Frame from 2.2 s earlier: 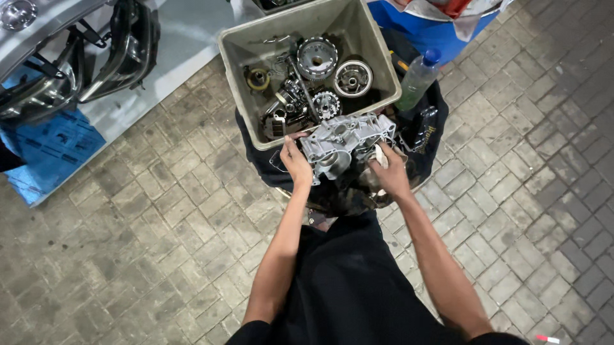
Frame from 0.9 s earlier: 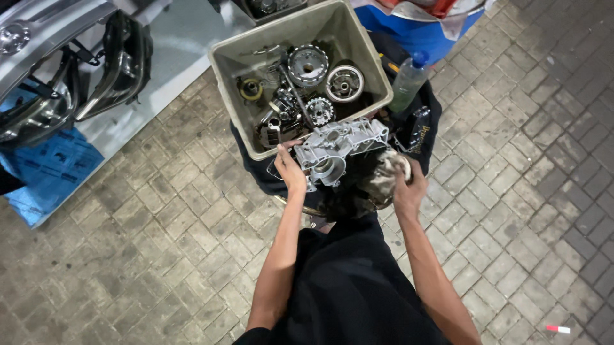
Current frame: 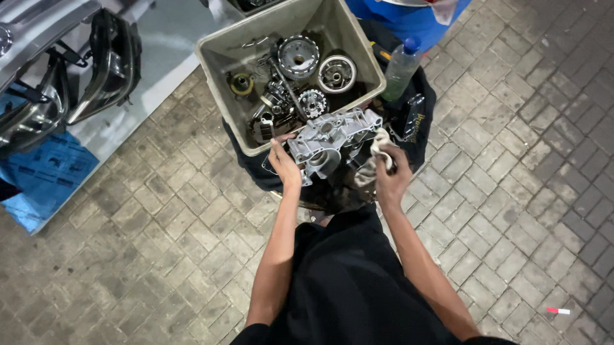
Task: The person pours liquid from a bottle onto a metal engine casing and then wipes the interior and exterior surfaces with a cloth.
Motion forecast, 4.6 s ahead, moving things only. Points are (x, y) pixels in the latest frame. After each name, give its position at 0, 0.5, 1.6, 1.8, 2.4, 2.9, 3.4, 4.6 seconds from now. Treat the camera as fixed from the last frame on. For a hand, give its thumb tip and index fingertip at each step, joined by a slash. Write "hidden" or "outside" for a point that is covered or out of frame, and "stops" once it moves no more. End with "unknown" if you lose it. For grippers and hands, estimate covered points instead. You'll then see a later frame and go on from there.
stained white cloth: (374, 161) (367, 159) (369, 166) (363, 173) (365, 168) (365, 172) (367, 163) (365, 166)
right hand: (380, 155)/(381, 146) (360, 161)/(368, 140) (355, 162)/(372, 131) (364, 156)/(374, 136) (364, 156)/(370, 135) (371, 151)/(368, 137) (373, 149)/(379, 136) (363, 152)/(364, 139)

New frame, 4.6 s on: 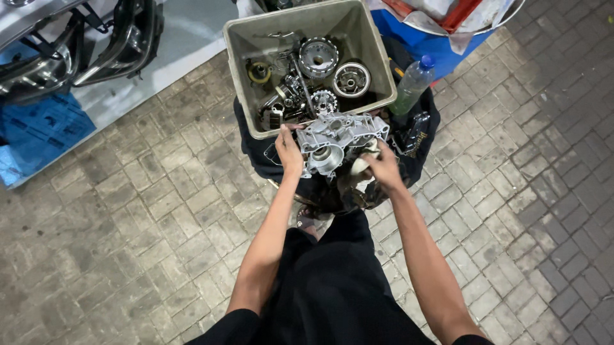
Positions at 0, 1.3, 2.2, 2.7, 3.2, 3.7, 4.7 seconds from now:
stained white cloth: (364, 169) (374, 173) (372, 179) (375, 172) (347, 183) (355, 178) (363, 167)
right hand: (364, 155)/(367, 143) (365, 180)/(371, 181) (376, 180)/(379, 181) (356, 186)/(366, 158) (337, 177)/(339, 165) (340, 184)/(351, 161) (362, 145)/(371, 138)

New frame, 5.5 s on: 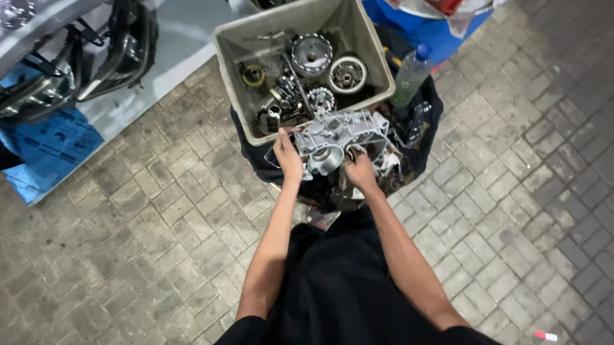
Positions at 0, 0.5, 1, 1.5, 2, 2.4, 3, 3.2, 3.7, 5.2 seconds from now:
stained white cloth: (353, 176) (360, 165) (358, 168) (353, 175) (370, 177) (367, 186) (331, 172) (331, 172) (335, 175) (347, 163)
right hand: (348, 155)/(347, 150) (355, 168)/(353, 145) (352, 174)/(344, 152) (351, 161)/(351, 147) (382, 176)/(381, 169) (377, 187)/(381, 180) (338, 176)/(332, 163) (338, 185)/(332, 180) (352, 176)/(342, 169) (354, 163)/(351, 146)

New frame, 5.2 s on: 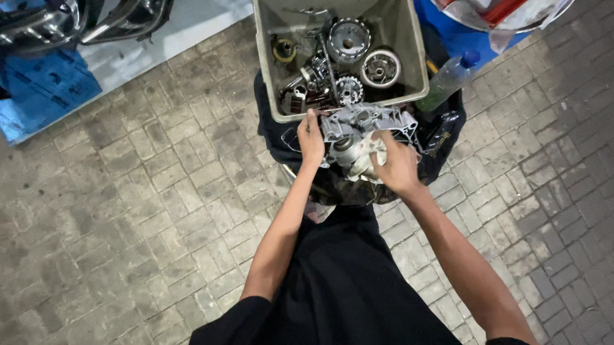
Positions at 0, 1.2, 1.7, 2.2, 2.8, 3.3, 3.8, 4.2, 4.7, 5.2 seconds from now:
stained white cloth: (366, 157) (344, 168) (342, 165) (353, 163) (341, 159) (326, 177) (328, 168) (327, 168) stops
right hand: (373, 158)/(374, 141) (346, 173)/(344, 164) (336, 161)/(339, 159) (352, 167)/(356, 162) (355, 142)/(349, 140) (327, 172)/(328, 164) (329, 165)/(327, 159) (326, 184)/(326, 165) (323, 181)/(319, 154) (317, 175)/(320, 166)

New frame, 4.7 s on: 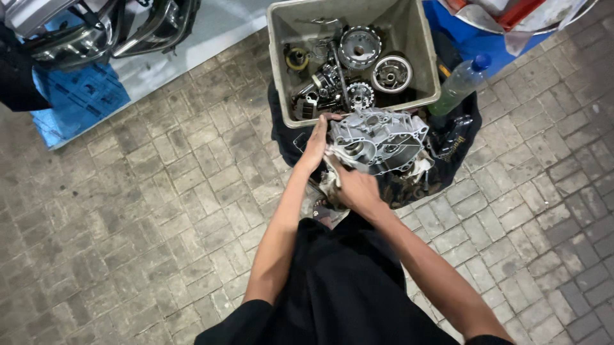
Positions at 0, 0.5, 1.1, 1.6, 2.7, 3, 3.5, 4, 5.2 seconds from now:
silver metal engine casing: (378, 141) (378, 141) (378, 142) (378, 142) (377, 138) (377, 139) (378, 139) (388, 155) (390, 156)
stained white cloth: (334, 172) (334, 171) (356, 190) (369, 189) (396, 181) (409, 175) (410, 172) (415, 181) (432, 183)
left hand: (321, 116)/(343, 118) (322, 118)/(344, 118) (337, 151)/(344, 117) (338, 150)/(344, 116) (330, 149)/(339, 120) (327, 120)/(343, 119) (345, 129)/(331, 109) (357, 166)/(343, 138) (355, 167)/(347, 143)
right hand: (334, 185)/(330, 159) (328, 179)/(332, 171) (380, 197)/(374, 187) (404, 187)/(398, 176) (429, 175)/(425, 162) (443, 160)/(443, 146) (416, 150)/(424, 141) (429, 172)/(432, 157) (441, 191)/(453, 172)

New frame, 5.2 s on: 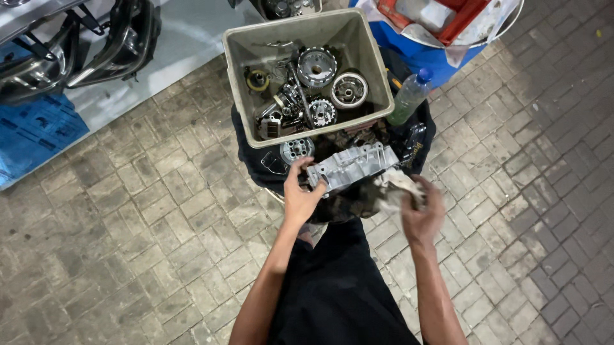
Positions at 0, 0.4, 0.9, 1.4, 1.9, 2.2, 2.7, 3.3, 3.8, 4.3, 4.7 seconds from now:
stained white cloth: (395, 190) (433, 177) (357, 173) (370, 162) (379, 158) (378, 162) (379, 163) (376, 165) (372, 168) (375, 170) (374, 173)
left hand: (320, 181)/(310, 158) (326, 189)/(319, 168) stops
right hand: (405, 196)/(413, 177) (471, 165)/(469, 163) (347, 166)/(341, 160) (346, 161)/(347, 144) (344, 158)/(343, 150) (346, 161)/(343, 155) (350, 161)/(344, 155) (348, 157)/(345, 157) (346, 154)/(344, 158) (353, 159)/(347, 152) (351, 163)/(346, 154)

